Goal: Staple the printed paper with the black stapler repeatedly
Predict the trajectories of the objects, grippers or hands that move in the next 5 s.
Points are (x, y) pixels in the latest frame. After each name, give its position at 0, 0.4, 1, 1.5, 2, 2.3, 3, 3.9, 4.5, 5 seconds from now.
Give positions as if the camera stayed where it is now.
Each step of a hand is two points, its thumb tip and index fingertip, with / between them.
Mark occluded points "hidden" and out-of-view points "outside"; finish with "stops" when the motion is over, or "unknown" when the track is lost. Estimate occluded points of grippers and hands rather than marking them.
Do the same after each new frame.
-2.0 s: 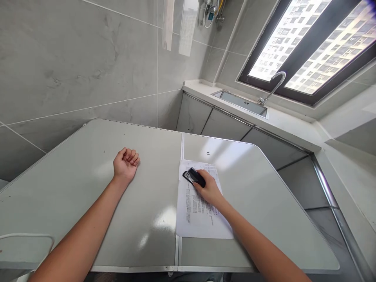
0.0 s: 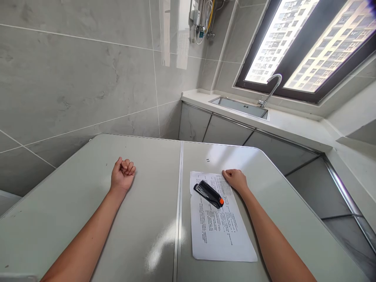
black stapler with orange button: (209, 194) (209, 194) (209, 194) (209, 194) (200, 204) (187, 212) (141, 194) stops
printed white paper: (218, 216) (218, 216) (218, 216) (218, 216) (210, 227) (197, 235) (141, 219) stops
small strip of staples: (208, 160) (208, 160) (208, 160) (208, 160) (208, 160) (208, 160) (208, 160) (200, 161) (152, 155) (154, 157)
left hand: (123, 158)/(122, 170) (126, 161)/(120, 173) (125, 162)/(121, 170) (126, 163)/(126, 164) (127, 163)/(127, 165) (128, 163)/(128, 165) (125, 161)/(125, 163) (141, 168)/(144, 172) stops
right hand: (223, 172)/(231, 180) (223, 172)/(230, 181) (223, 172)/(231, 180) (217, 172)/(218, 177) (196, 191)/(184, 183) (181, 198)/(170, 191) (141, 184)/(136, 177) (203, 161)/(198, 161) (154, 157)/(150, 156) (200, 158)/(201, 162)

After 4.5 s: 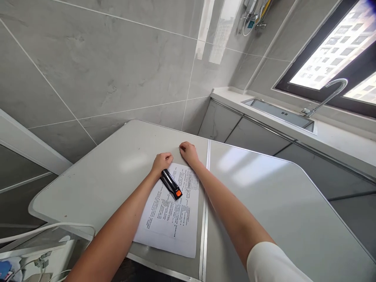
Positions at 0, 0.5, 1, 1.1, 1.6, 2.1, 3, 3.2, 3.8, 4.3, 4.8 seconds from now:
black stapler with orange button: (171, 184) (171, 184) (171, 184) (171, 184) (171, 184) (171, 184) (171, 184) (171, 184) (171, 184) (171, 182) (184, 185)
printed white paper: (170, 209) (170, 209) (170, 209) (170, 209) (170, 209) (170, 209) (170, 209) (170, 209) (170, 209) (172, 204) (187, 206)
right hand: (182, 149)/(178, 148) (228, 160)/(228, 165) (260, 177)/(260, 179) (260, 177)/(260, 180) (261, 177)/(260, 181) (260, 177)/(260, 181) (260, 177)/(260, 181) (261, 177)/(260, 181) (247, 175)/(248, 179) (197, 184)/(205, 195) (212, 186)/(215, 197)

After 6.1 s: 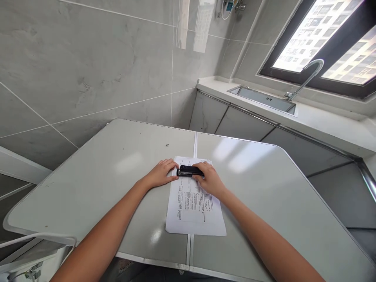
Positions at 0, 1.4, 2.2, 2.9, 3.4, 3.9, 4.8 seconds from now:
black stapler with orange button: (190, 172) (191, 170) (190, 170) (189, 166) (180, 172) (179, 171) (193, 168)
left hand: (178, 177)/(178, 170) (178, 175)/(177, 171) (178, 175)/(177, 172) (150, 147)/(167, 147) (159, 151)/(172, 152) (163, 153)/(171, 153) (175, 163)/(175, 162)
right hand: (194, 175)/(191, 170) (194, 172)/(193, 170) (203, 169)/(193, 169) (192, 170)/(189, 165) (185, 180)/(176, 179) (187, 178)/(177, 178) (194, 176)/(189, 175)

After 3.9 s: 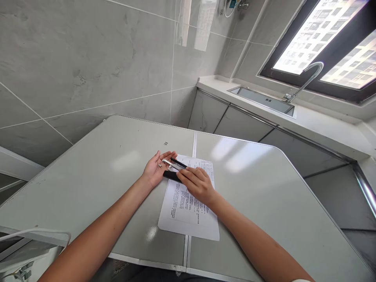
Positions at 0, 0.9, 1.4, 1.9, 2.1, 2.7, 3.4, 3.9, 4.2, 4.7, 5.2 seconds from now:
black stapler with orange button: (179, 170) (193, 168) (198, 169) (198, 169) (198, 169) (198, 169) (195, 167) (198, 169) stops
small strip of staples: (166, 143) (166, 143) (166, 143) (166, 143) (166, 144) (169, 152) (175, 164) hidden hidden hidden hidden
small strip of staples: hidden hidden hidden (216, 157) (227, 156) (220, 152) stops
left hand: (161, 151)/(170, 151) (174, 162)/(175, 161) (174, 166)/(175, 158) (169, 156)/(171, 156) (165, 152)/(170, 145) (163, 154)/(167, 155) (176, 164)/(178, 160) (178, 169)/(184, 168) (180, 172)/(186, 172) stops
right hand: (186, 177)/(176, 177) (193, 176)/(188, 174) (178, 169)/(174, 172) (216, 158)/(213, 158) (229, 154)/(226, 156) (219, 153)/(217, 148) (195, 171)/(194, 164) (197, 173)/(194, 167) (196, 175)/(193, 169) stops

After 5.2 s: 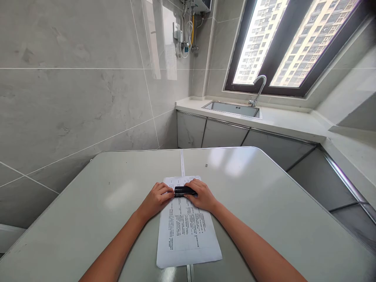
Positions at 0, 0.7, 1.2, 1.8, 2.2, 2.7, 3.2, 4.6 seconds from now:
black stapler with orange button: (186, 191) (185, 192) (185, 192) (184, 199) (208, 176) (212, 194) (203, 195) (203, 194)
left hand: (172, 196)/(176, 197) (172, 195)/(176, 195) (173, 195)/(176, 196) (171, 198)/(172, 196) (179, 208)/(182, 196) (180, 210)/(183, 193) (181, 214)/(191, 202) (181, 214)/(190, 201)
right hand: (186, 194)/(185, 189) (186, 194)/(184, 189) (186, 195)/(184, 189) (185, 200)/(183, 196) (206, 179)/(208, 173) (211, 199)/(207, 190) (205, 197)/(196, 189) (204, 196)/(196, 189)

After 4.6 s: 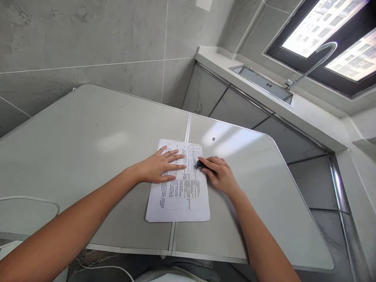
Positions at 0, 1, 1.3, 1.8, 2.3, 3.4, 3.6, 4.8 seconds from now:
black stapler with orange button: (204, 165) (208, 165) (224, 155) (171, 154) (208, 166) (209, 167) (209, 167) (145, 167)
printed white paper: (179, 182) (179, 182) (179, 182) (176, 185) (213, 193) (214, 192) (214, 192) (149, 201)
left hand: (175, 178)/(188, 169) (174, 178)/(186, 169) (175, 178)/(187, 168) (132, 121)/(129, 136) (124, 121)/(121, 134) (126, 121)/(122, 134) (126, 121)/(122, 134) (117, 118)/(112, 130)
right hand: (205, 168)/(198, 159) (210, 169)/(203, 160) (230, 161)/(229, 158) (177, 162)/(177, 159) (213, 172)/(213, 169) (238, 155)/(240, 161) (238, 155)/(233, 160) (145, 176)/(143, 166)

